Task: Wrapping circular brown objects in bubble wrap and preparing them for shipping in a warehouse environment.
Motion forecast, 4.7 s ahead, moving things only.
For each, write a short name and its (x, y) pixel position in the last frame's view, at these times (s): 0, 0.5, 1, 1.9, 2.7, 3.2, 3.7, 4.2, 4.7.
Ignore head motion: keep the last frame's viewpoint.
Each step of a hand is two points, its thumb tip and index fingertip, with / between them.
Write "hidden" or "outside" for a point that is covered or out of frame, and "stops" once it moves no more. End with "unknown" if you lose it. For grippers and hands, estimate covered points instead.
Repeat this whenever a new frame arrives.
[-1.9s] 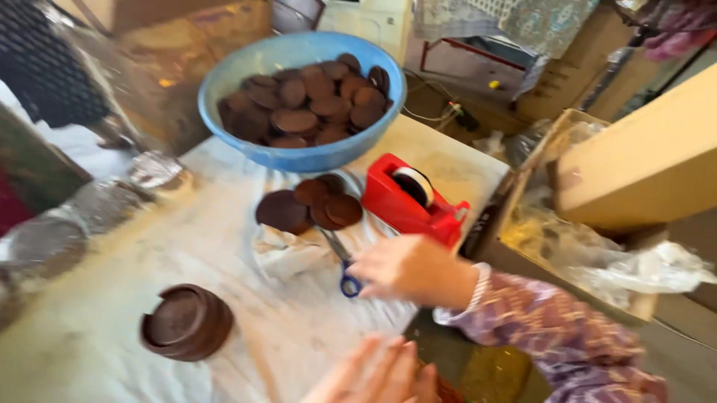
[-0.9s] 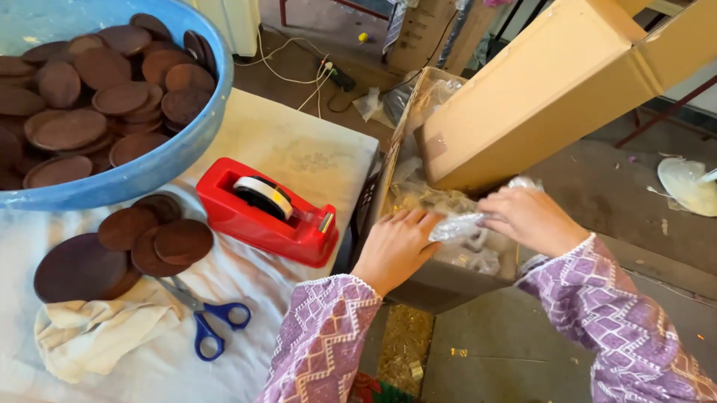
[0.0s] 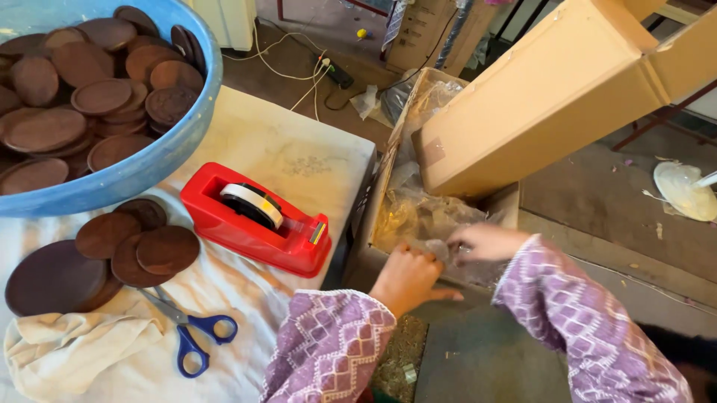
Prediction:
clear bubble wrap sheet: (448, 241) (455, 240) (460, 237) (457, 231) (456, 220) (442, 222) (441, 225) (434, 228) (421, 229)
left hand: (461, 298)/(433, 265) (460, 300)/(423, 275) (452, 293)/(426, 275) (452, 290)/(426, 270) (427, 216)/(428, 195) (400, 191)/(401, 180) (408, 243)/(410, 233) (391, 221)/(390, 211) (387, 226)/(386, 204)
right hand: (458, 259)/(453, 248) (468, 228)/(464, 203) (474, 213)/(474, 198) (477, 205)/(481, 197) (456, 247)/(464, 186) (463, 242)/(464, 231) (476, 228)/(448, 211) (483, 245)/(472, 208) (470, 250)/(458, 228)

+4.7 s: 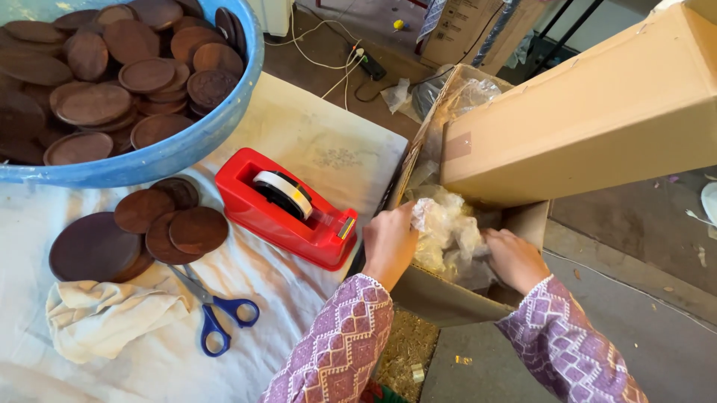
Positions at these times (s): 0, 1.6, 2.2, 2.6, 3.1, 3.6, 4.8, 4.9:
clear bubble wrap sheet: (446, 233) (365, 335) outside outside outside outside outside outside
left hand: (411, 226)/(412, 204) (357, 392)/(369, 389) outside outside outside outside outside outside
right hand: (493, 257)/(482, 234) (463, 241)/(461, 216) (451, 252)/(441, 244) outside/(230, 382) outside outside outside outside

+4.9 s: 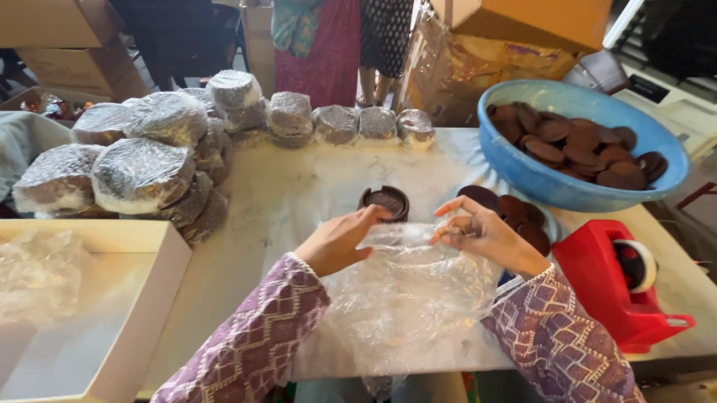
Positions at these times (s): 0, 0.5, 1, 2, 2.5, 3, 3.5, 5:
clear bubble wrap sheet: (403, 291) (363, 278) (375, 294) (379, 295) (375, 300) (383, 300) (381, 300) (371, 301)
left hand: (375, 253)/(383, 214) (321, 201)/(314, 212) (352, 199)/(340, 170) (394, 217)/(392, 215) (406, 230)/(401, 222) (402, 211)/(394, 212) (405, 214)/(397, 215) (393, 203)/(388, 207)
right hand: (445, 242)/(440, 219) (444, 244)/(442, 239) (426, 240)/(422, 230) (438, 224)/(449, 196) (409, 242)/(421, 241) (414, 235)/(420, 235) (410, 228)/(418, 213) (406, 239)/(403, 232)

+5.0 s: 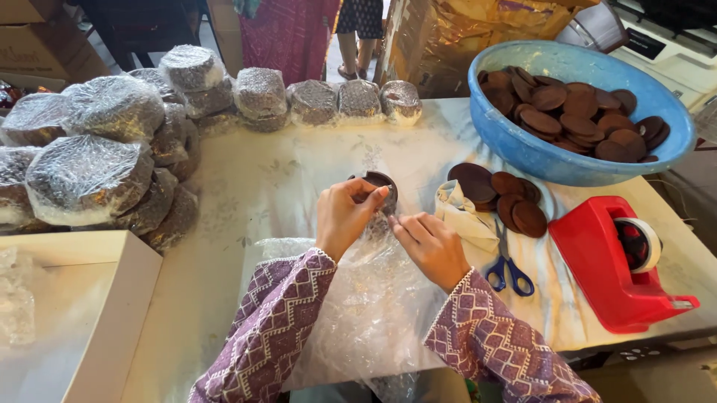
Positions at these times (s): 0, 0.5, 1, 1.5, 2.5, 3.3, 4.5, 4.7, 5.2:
clear bubble wrap sheet: (364, 302) (357, 305) (379, 309) (379, 309) (379, 309) (369, 296) (366, 279) (367, 270) (381, 256)
scrap of clear tape: (383, 215) (324, 160) (401, 203) (572, 133) (597, 154) stops
left hand: (384, 188)/(378, 193) (328, 149)/(326, 156) (388, 190)/(380, 187) (407, 210)/(404, 204) (377, 190)/(379, 188) (342, 240)/(340, 215) (265, 184)/(244, 160) (273, 179)/(250, 156) (372, 349)/(351, 322)
right hand: (400, 229)/(397, 222) (405, 253)/(395, 242) (403, 211)/(404, 194) (580, 135)/(590, 140) (418, 244)/(425, 227) (452, 220)/(461, 215) (467, 193)/(464, 189) (458, 194)/(465, 177) (391, 340)/(398, 323)

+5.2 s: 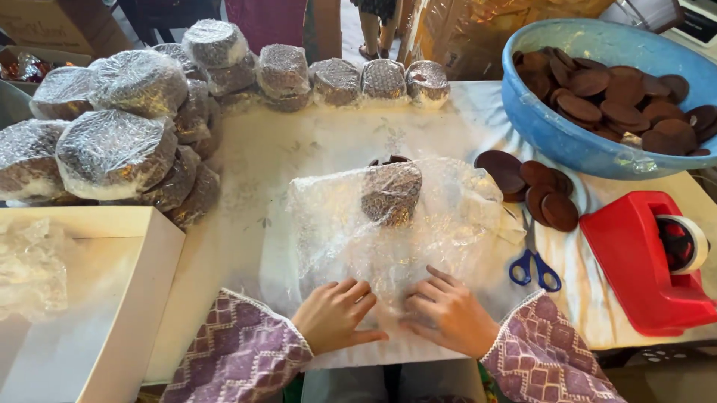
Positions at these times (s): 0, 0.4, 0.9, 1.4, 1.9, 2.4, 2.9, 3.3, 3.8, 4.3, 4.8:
clear bubble wrap sheet: (398, 241) (399, 223) (401, 215) (406, 208) (404, 213) (404, 213) (404, 206) (400, 211) (391, 214) (394, 223) (400, 243)
scrap of clear tape: hidden hidden hidden hidden hidden hidden hidden hidden (402, 251) (475, 183) (612, 125)
left hand: (386, 331)/(366, 304) (364, 276)/(369, 266) (380, 247)/(384, 232) (396, 234)/(390, 223) (386, 218)/(376, 220) (389, 228)/(385, 227) (398, 236)/(395, 231) (389, 253)/(381, 241) (383, 263)/(389, 256) (384, 292)/(392, 283) (378, 294)/(391, 283)
right hand: (406, 323)/(413, 307) (442, 272)/(433, 259) (443, 241)/(440, 234) (407, 243)/(412, 236) (413, 255)/(409, 248) (403, 256)/(412, 238) (402, 245)/(402, 221) (408, 239)/(405, 233) (414, 233)/(413, 241) (497, 179)/(491, 182) (614, 118)/(623, 122)

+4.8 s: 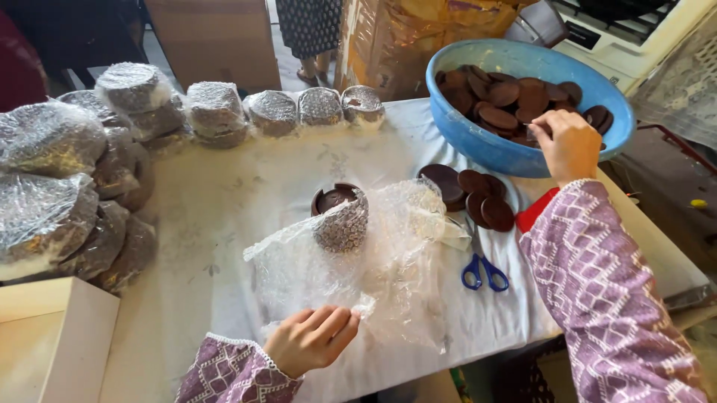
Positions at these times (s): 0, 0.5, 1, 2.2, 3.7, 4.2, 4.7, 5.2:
clear bubble wrap sheet: (358, 269) (356, 267) (355, 272) (351, 316) (331, 275) (359, 279) (374, 276) (374, 276)
left hand: (343, 325)/(354, 313) (342, 324)/(351, 312) (352, 302)/(345, 301) (225, 218)/(234, 217) (180, 171)/(161, 164) (299, 206)/(297, 202) (367, 207)/(351, 177) (359, 218)/(349, 198)
right hand: (531, 126)/(539, 128) (509, 142)/(514, 138) (454, 224)/(458, 182) (451, 205)/(425, 195) (412, 174)/(407, 173) (425, 178)/(420, 175) (397, 192)/(410, 166) (511, 147)/(533, 117)

